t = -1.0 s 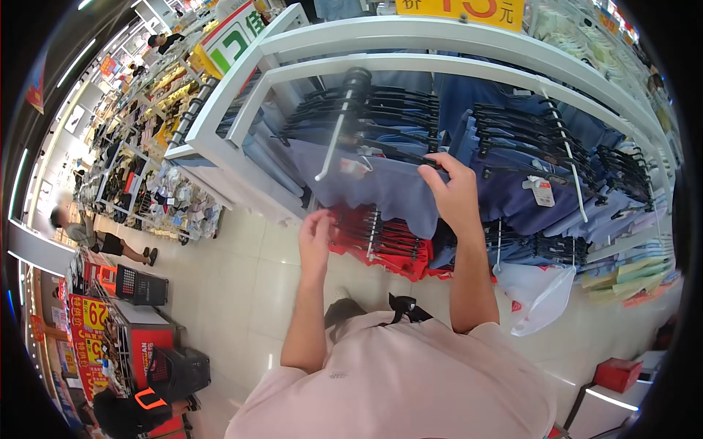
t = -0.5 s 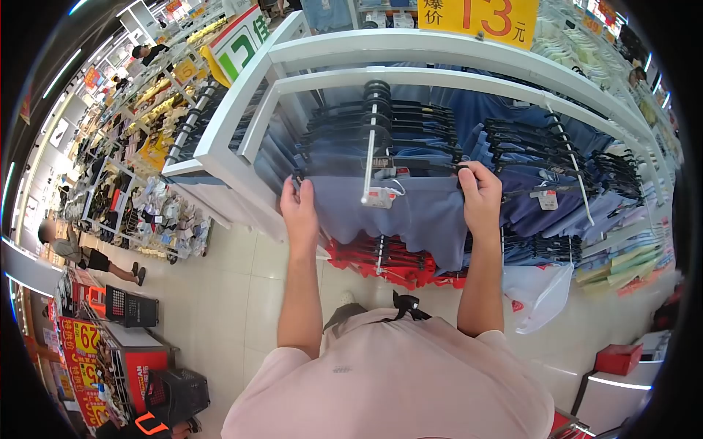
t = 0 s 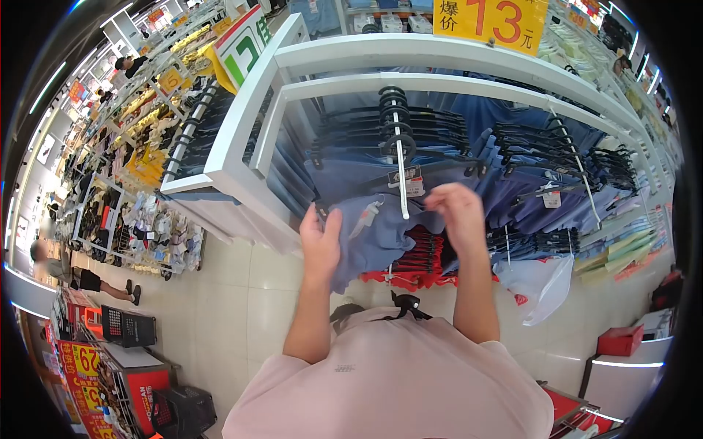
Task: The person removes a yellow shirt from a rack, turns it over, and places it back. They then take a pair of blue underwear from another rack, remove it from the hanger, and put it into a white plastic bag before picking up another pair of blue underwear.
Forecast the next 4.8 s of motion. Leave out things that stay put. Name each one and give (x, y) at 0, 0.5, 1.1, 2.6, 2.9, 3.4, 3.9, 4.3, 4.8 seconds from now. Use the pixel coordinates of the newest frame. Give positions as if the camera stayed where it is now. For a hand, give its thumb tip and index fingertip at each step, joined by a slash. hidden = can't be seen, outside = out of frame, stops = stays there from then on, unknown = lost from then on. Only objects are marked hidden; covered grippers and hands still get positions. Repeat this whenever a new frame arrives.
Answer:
blue underwear with tag: (368, 233) (350, 267) (354, 277) (455, 328) (462, 315) (448, 309) (434, 315) (437, 313) (431, 310)
black clip hanger: (398, 193) (406, 186) (404, 176) hidden hidden hidden hidden hidden hidden
left hand: (336, 209)/(337, 202) (349, 221)/(350, 212) (346, 267)/(343, 264) (442, 331)/(431, 330) (446, 338)/(439, 333) (438, 306)/(438, 304) (448, 309)/(448, 286) (445, 293)/(443, 281) (441, 284)/(440, 274)
right hand: (446, 192)/(433, 193) (332, 225)/(328, 218) (347, 269)/(338, 254) (472, 309)/(473, 307) (487, 286)/(487, 285) (498, 270)/(494, 266) (462, 296)/(458, 276) (466, 313)/(459, 282) (461, 309)/(461, 281)

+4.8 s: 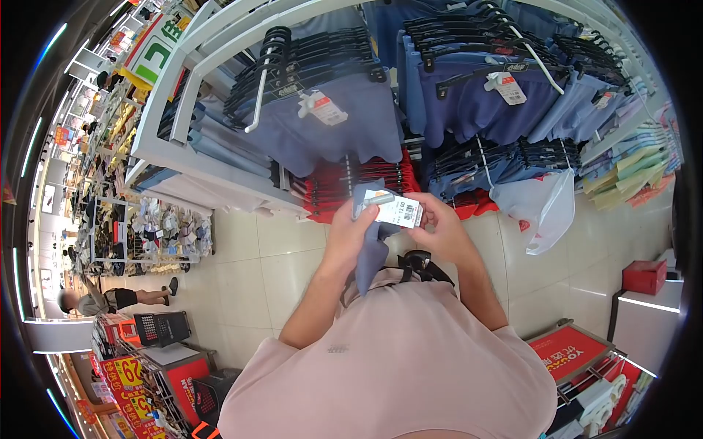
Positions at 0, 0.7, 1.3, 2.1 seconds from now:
blue underwear with tag: (373, 236) (370, 243) (360, 241) (397, 231)
left hand: (375, 205)/(379, 195) (349, 198)/(378, 199) (359, 207)/(367, 207) (391, 242)/(395, 215)
right hand: (411, 233)/(405, 199) (406, 223)/(396, 214) (419, 200)/(408, 194) (398, 227)/(396, 220)

